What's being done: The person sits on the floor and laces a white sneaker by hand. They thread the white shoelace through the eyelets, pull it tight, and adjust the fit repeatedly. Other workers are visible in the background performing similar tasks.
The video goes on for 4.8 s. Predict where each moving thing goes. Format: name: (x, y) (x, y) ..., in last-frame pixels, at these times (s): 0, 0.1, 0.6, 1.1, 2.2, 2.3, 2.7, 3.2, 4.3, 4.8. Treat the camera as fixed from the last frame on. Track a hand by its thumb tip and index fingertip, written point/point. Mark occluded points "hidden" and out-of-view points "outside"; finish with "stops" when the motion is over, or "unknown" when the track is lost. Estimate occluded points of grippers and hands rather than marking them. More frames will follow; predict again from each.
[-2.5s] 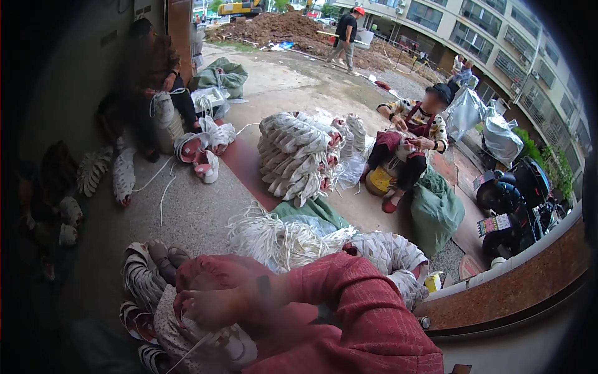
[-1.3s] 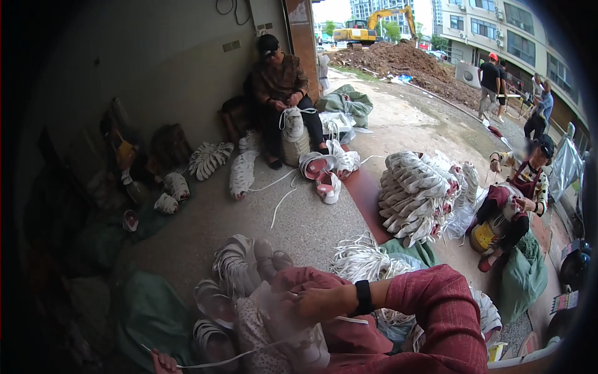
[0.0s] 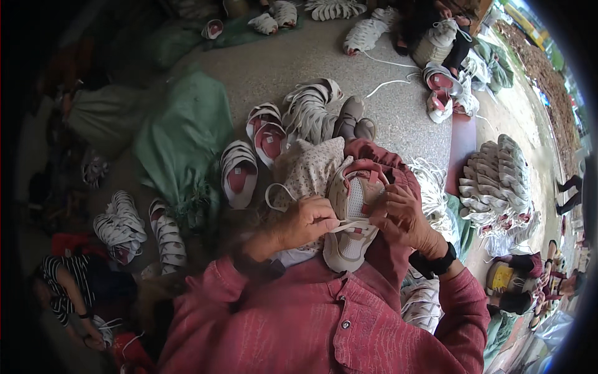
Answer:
flat white shoelace: (348, 225) (346, 225) (346, 224) (344, 225) (348, 227) (348, 226) (362, 221) (361, 223) (395, 227) (359, 219)
left hand: (336, 224)/(331, 225) (336, 216)/(330, 215) (340, 211)/(333, 213) (336, 209)/(334, 204) (337, 211)/(334, 201) (336, 211)/(334, 201) (341, 219)/(341, 204) (348, 233)/(344, 220) (413, 231)/(429, 199) (143, 114)/(163, 158)
right hand: (378, 225)/(376, 216) (374, 219)/(371, 209) (357, 209)/(353, 198) (354, 214)/(350, 201) (352, 212)/(348, 205) (352, 209)/(348, 202) (403, 174)/(401, 173) (373, 182)/(361, 181) (568, 257)/(573, 239) (433, 216)/(420, 215)

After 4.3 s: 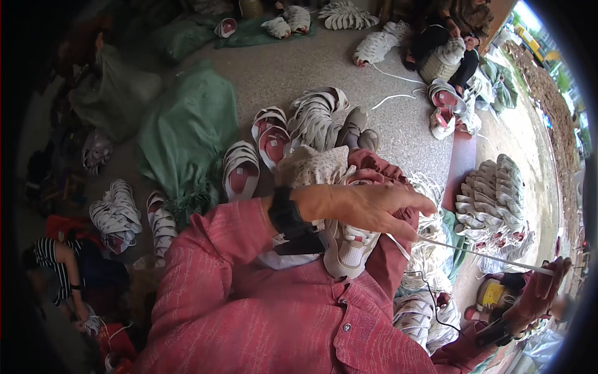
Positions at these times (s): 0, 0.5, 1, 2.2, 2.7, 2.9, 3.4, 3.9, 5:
flat white shoelace: (392, 236) (364, 223) (362, 224) (366, 228) (362, 229) (367, 230) (381, 237) (365, 237) (376, 242)
left hand: (411, 239)/(428, 210) (176, 98)/(194, 144) (144, 139)/(155, 144) (352, 212)/(351, 209) (357, 218)/(355, 215) (352, 220)/(354, 217) (349, 213)/(367, 178) (353, 223)/(366, 195) (351, 217)/(366, 192)
right hand: (559, 273)/(564, 256) (430, 227)/(417, 226) (394, 238)/(384, 249) (495, 283)/(494, 280) (446, 262)/(444, 247) (420, 247)/(422, 226) (362, 234)/(371, 219) (369, 235)/(367, 227) (384, 230)/(384, 215)

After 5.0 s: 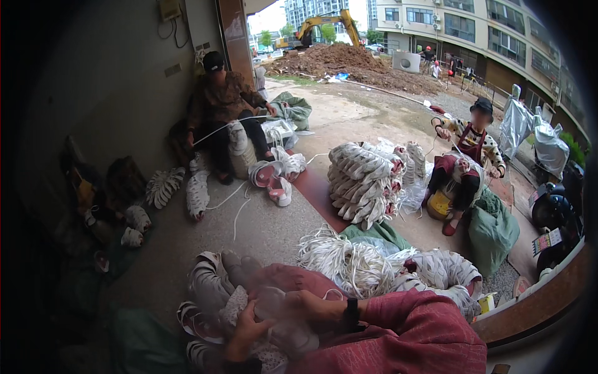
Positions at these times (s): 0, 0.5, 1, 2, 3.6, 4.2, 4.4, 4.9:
flat white shoelace: (292, 320) (288, 325) (285, 326) (314, 307) (284, 316) (285, 317) (284, 320) (294, 316)
left hand: (277, 321)/(268, 300) (283, 319)/(276, 298) (276, 318)/(268, 300) (272, 306)/(273, 297) (282, 315)/(276, 296) (282, 317)/(276, 298) (280, 319)/(273, 296) (273, 322)/(269, 298)
right hand: (286, 311)/(277, 305) (289, 316)/(285, 314) (288, 316)/(287, 313) (376, 208)/(375, 213) (295, 310)/(293, 308) (295, 317)/(290, 314) (292, 315)/(288, 312) (281, 316)/(281, 315)

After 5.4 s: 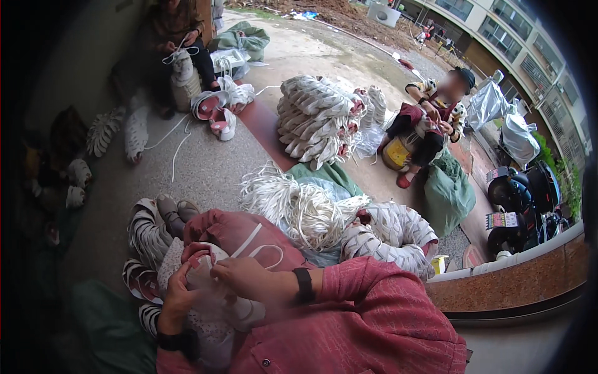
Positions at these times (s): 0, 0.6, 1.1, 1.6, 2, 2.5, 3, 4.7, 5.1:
flat white shoelace: (231, 276) (230, 275) (230, 272) (225, 276) (227, 275) (205, 286) (215, 286) (224, 289) (222, 283)
left hand: (214, 292)/(205, 257) (210, 287)/(195, 259) (211, 290)/(204, 286) (211, 289)/(207, 284) (211, 290)/(208, 286) (157, 317)/(153, 320) (152, 371)/outside (217, 288)/(206, 274) (218, 289)/(209, 275)
right hand: (228, 292)/(219, 280) (222, 289)/(217, 280) (219, 282)/(216, 277) (218, 286)/(214, 283) (219, 284)/(215, 279) (217, 289)/(208, 283) (238, 270)/(232, 263) (233, 279)/(221, 275) (236, 265)/(237, 265)

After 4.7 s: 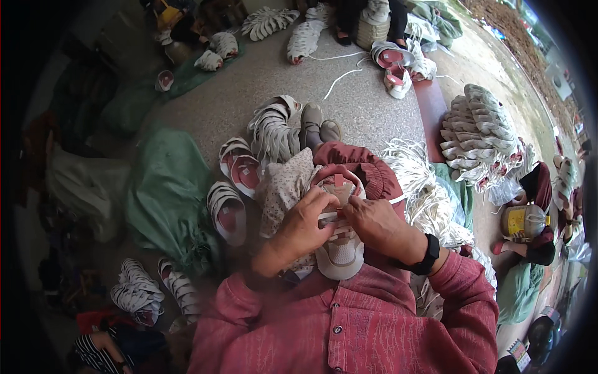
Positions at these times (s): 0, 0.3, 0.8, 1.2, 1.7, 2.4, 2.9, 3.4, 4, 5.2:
flat white shoelace: (339, 227) (342, 221) (340, 220) (342, 220) (339, 222) (338, 221) (344, 219) (337, 218) (333, 215) (340, 213)
left hand: (334, 223)/(336, 204) (335, 224)/(337, 206) (332, 222)/(334, 206) (332, 226)/(337, 216) (332, 223)/(331, 224) (329, 212)/(320, 201) (321, 216)/(313, 213) (296, 202)/(294, 198) (327, 187)/(325, 184) (334, 187)/(331, 182)
right hand: (353, 225)/(346, 214) (368, 215)/(368, 216) (354, 224)/(357, 210) (359, 224)/(353, 214) (356, 216)/(355, 209) (353, 217)/(358, 211) (371, 217)/(371, 217) (380, 201)/(370, 195) (388, 194)/(374, 196) (357, 181)/(350, 174)

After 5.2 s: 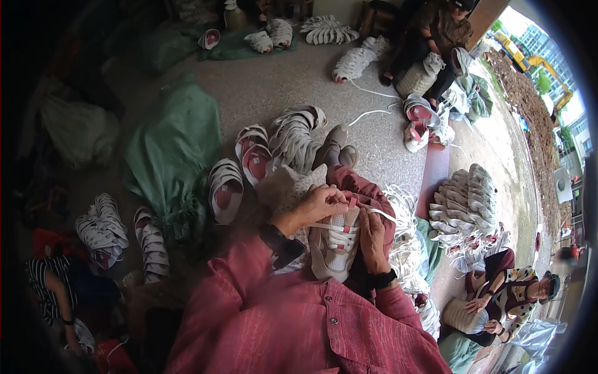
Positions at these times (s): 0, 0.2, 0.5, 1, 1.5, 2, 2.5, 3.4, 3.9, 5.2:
white and beige sneaker with pink lining: (335, 234) (336, 238) (338, 231) (326, 237) (329, 241) (327, 242) (325, 241) (320, 232) (320, 220) (297, 200)
left hand: (345, 210)/(342, 205) (337, 212)/(333, 209) (325, 215)/(323, 210) (243, 221)/(241, 226) (351, 227)/(356, 222) (350, 228)/(350, 225) (349, 231)/(352, 227) (347, 230)/(350, 227) (349, 223)/(351, 218) (304, 186)/(301, 183)
right hand: (363, 212)/(359, 204) (365, 215)/(360, 207) (388, 215)/(376, 213) (426, 257)/(423, 254) (432, 243)/(427, 240) (364, 238)/(361, 239) (362, 234)/(359, 243) (354, 243)/(347, 237) (359, 230)/(353, 225) unknown

